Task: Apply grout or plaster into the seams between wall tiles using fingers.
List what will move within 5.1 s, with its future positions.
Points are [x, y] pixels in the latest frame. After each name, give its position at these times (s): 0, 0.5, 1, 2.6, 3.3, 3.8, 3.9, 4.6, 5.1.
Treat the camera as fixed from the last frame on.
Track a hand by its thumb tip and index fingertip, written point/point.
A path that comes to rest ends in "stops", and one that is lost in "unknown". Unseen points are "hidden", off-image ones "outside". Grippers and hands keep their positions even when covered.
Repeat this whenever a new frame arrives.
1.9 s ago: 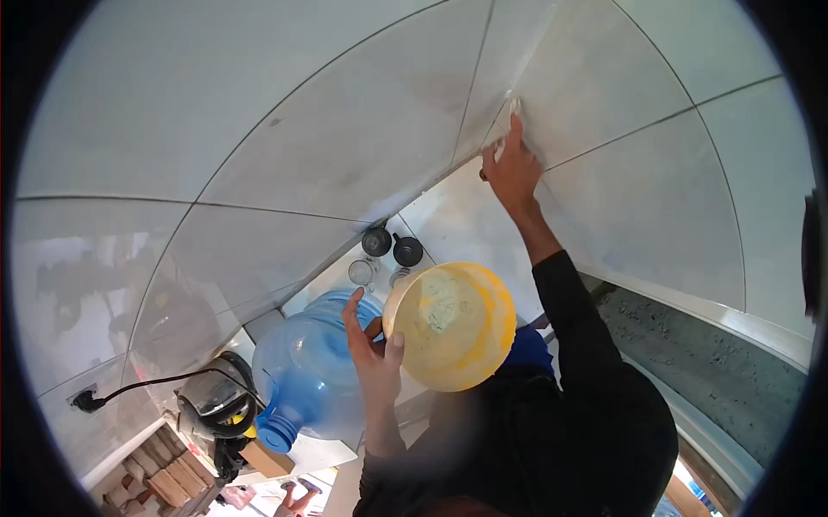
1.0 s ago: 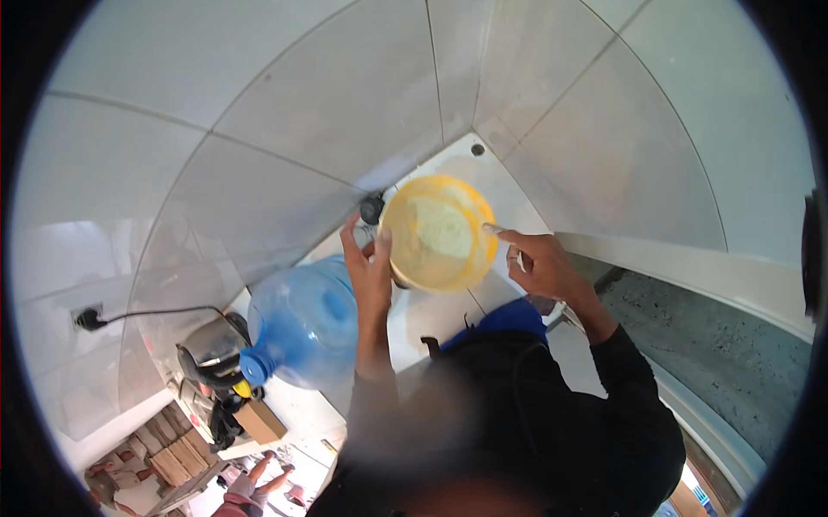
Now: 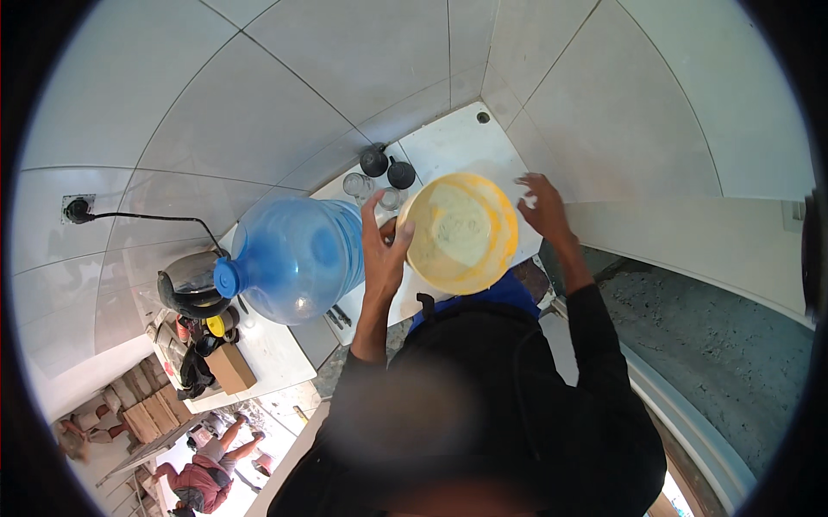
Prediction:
yellow plastic tub of grout: [458, 233] [417, 263] [439, 239] [420, 267] [426, 256] [432, 232] [428, 232] [417, 239] [389, 235]
left hand: [416, 222]/[382, 192] [370, 266]/[342, 254] [397, 237]/[361, 231] [371, 270]/[335, 251] [391, 254]/[356, 216] [412, 237]/[356, 188] [408, 231]/[352, 186] [371, 239]/[337, 215] [332, 223]/[308, 206]
right hand: [521, 200]/[518, 180] [465, 125]/[469, 118] [466, 126]/[467, 119] [465, 139]/[467, 119] [521, 276]/[525, 264] [522, 261]/[505, 236] [517, 264]/[496, 237] [503, 153]/[493, 131] [468, 105]/[465, 97]

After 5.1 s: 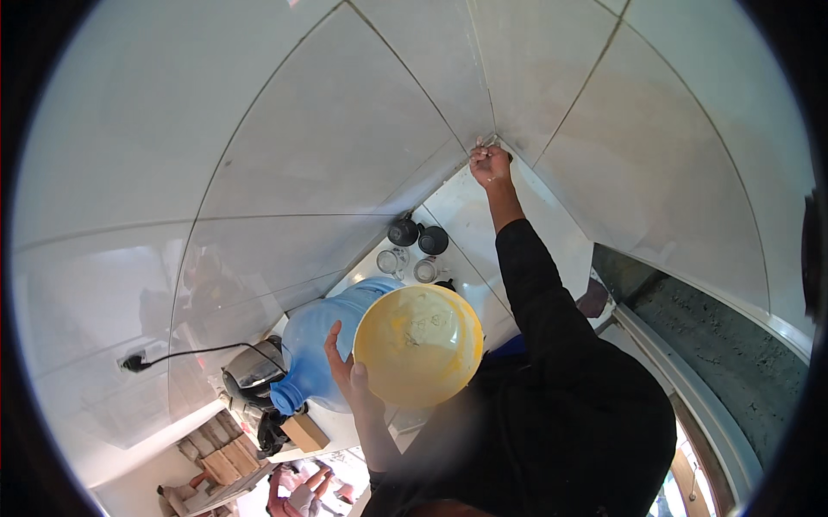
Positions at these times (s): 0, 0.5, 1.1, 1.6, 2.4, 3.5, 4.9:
yellow plastic tub of grout: [418, 345] [423, 330] [436, 340] [452, 323] [450, 342] [452, 338] [414, 314]
left hand: [357, 358]/[337, 322] [365, 337]/[347, 308] [382, 356]/[353, 319] [419, 340]/[362, 307] [426, 358]/[364, 319] [414, 355]/[365, 317] [358, 335]/[338, 307]
right hand: [483, 145]/[478, 137] [488, 134]/[490, 132] [474, 199]/[470, 165] [524, 348]/[504, 320] [478, 352]/[459, 322] [449, 328]/[431, 292] [486, 139]/[482, 138]

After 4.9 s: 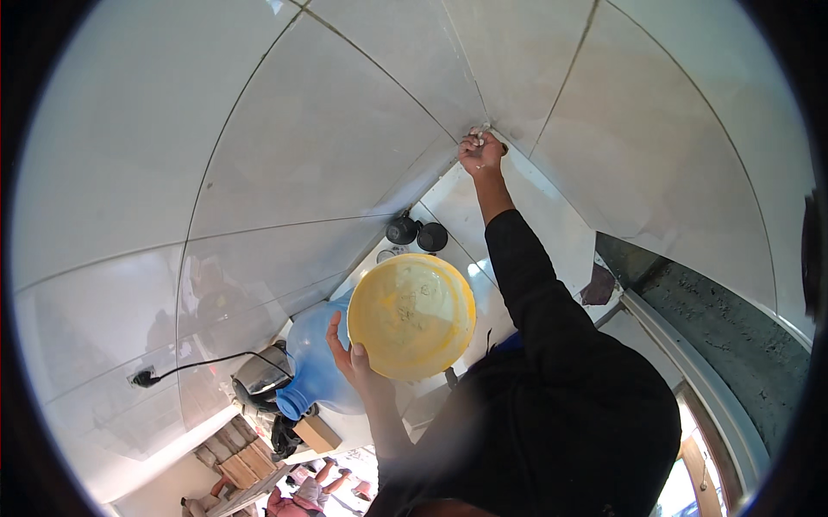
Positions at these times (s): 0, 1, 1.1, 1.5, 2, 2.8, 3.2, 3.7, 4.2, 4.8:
yellow plastic tub of grout: [411, 315] [411, 310] [408, 313] [415, 309] [412, 307] [417, 307] [418, 308] [417, 309] [431, 295] [417, 325]
left hand: [355, 341]/[336, 312] [357, 329]/[343, 305] [355, 333]/[341, 309] [362, 329]/[346, 305] [361, 323]/[346, 303] [363, 324]/[349, 302] [365, 322]/[358, 302] [365, 329]/[351, 304] [371, 312]/[359, 292] [349, 358]/[325, 314]
right hand: [479, 130]/[475, 129] [477, 118]/[479, 122] [462, 128]/[464, 131] [474, 138]/[478, 141] [469, 133]/[474, 134] [475, 130]/[480, 132] [477, 135]/[479, 139] [461, 124]/[463, 117] [523, 291]/[495, 271] [560, 335]/[538, 319]

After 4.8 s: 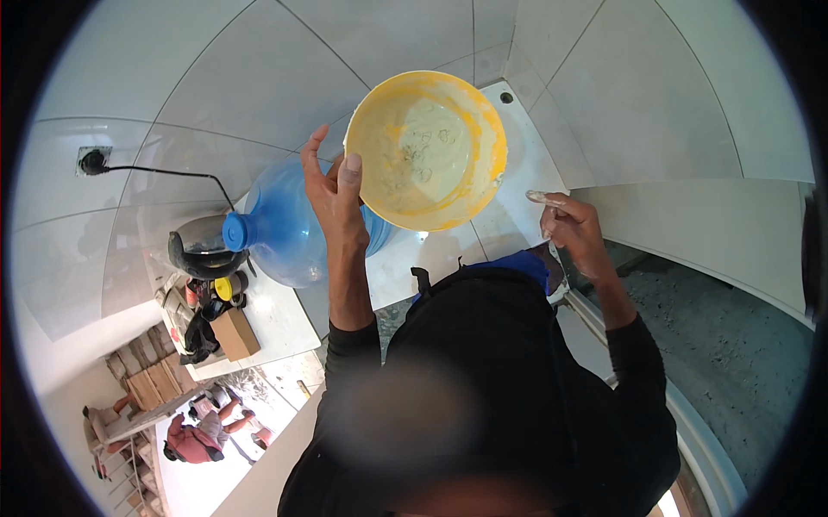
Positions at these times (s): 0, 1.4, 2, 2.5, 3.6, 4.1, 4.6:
yellow plastic tub of grout: [426, 151] [452, 180] [434, 179] [426, 178] hidden [421, 183] [430, 174]
left hand: [353, 150]/[331, 128] [403, 169]/[364, 143] [374, 173]/[346, 156] [373, 167]/[348, 157] unknown
right hand: [546, 225]/[529, 200] [447, 216]/[433, 182] [535, 101]/[525, 93] [503, 69]/[498, 69] [497, 58]/[497, 61] [487, 17]/[484, 9] [511, 189]/[494, 153]

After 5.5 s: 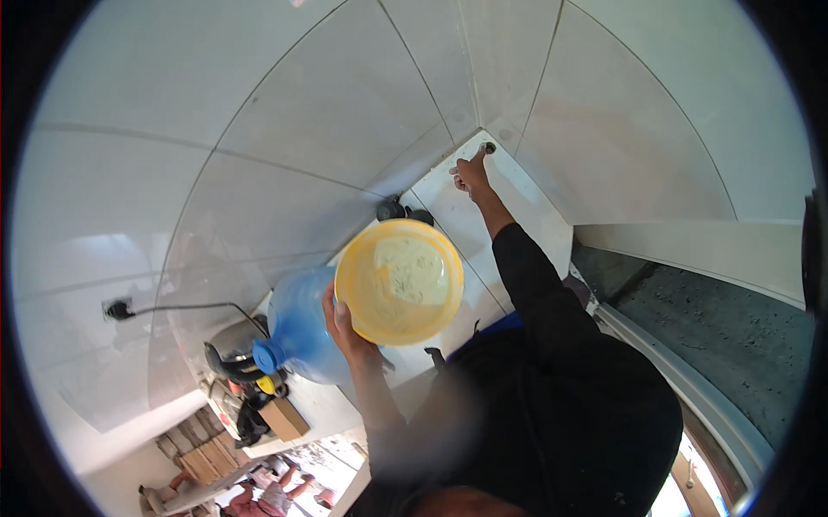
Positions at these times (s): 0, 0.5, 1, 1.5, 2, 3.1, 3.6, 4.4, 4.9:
yellow plastic tub of grout: [399, 282] [413, 268] [414, 274] [412, 276] [420, 280] [429, 277] [434, 291] [428, 260] [389, 271]
left hand: [337, 300]/[338, 279] [358, 271]/[356, 259] [356, 281]/[360, 264] [355, 284]/[353, 268] [361, 290]/[357, 268] [374, 282]/[373, 264] [382, 300]/[373, 274] [362, 268]/[352, 248] [338, 297]/[306, 263]
right hand: [457, 163]/[484, 147] [452, 147]/[478, 131] [449, 131]/[478, 113] [449, 99]/[461, 96] [466, 37]/[473, 19] [464, 104]/[466, 100] outside [548, 269]/[497, 284] [534, 258]/[521, 237]

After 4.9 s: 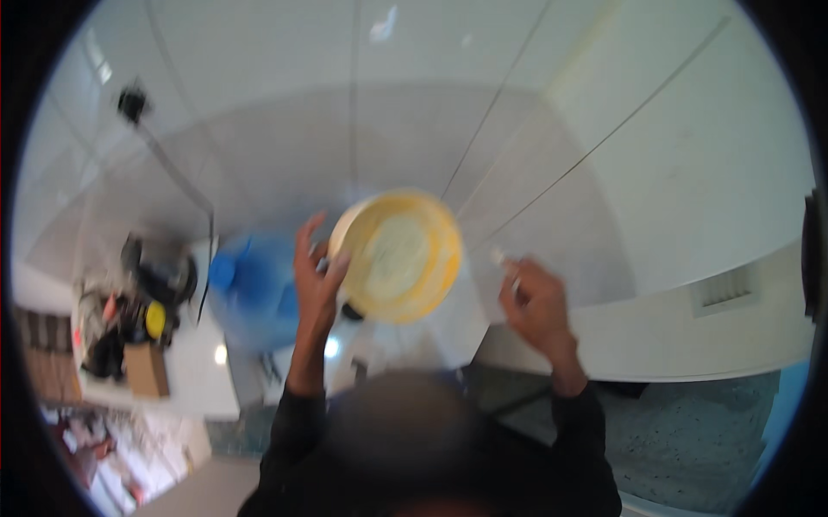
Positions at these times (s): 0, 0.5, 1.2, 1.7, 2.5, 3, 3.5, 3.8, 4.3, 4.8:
yellow plastic tub of grout: [395, 256] [408, 273] [414, 267] [415, 267] [415, 255] [415, 254] [413, 259] stops
left hand: [349, 251]/[323, 216] [355, 257]/[324, 222] [366, 248]/[338, 229] [362, 250]/[339, 231] [389, 268]/[334, 227] [392, 273]/[331, 227] [401, 275]/[337, 231] [404, 273]/[341, 231] [400, 265]/[343, 229] [377, 263]/[344, 237]
right hand: [505, 286]/[503, 269] [413, 279]/[395, 252] [407, 285]/[394, 264] [400, 290]/[391, 270] [440, 266]/[439, 245] [450, 258]/[444, 239] [426, 258]/[424, 239] [425, 253]/[426, 244] [426, 257]/[425, 248] [528, 174]/[548, 135]

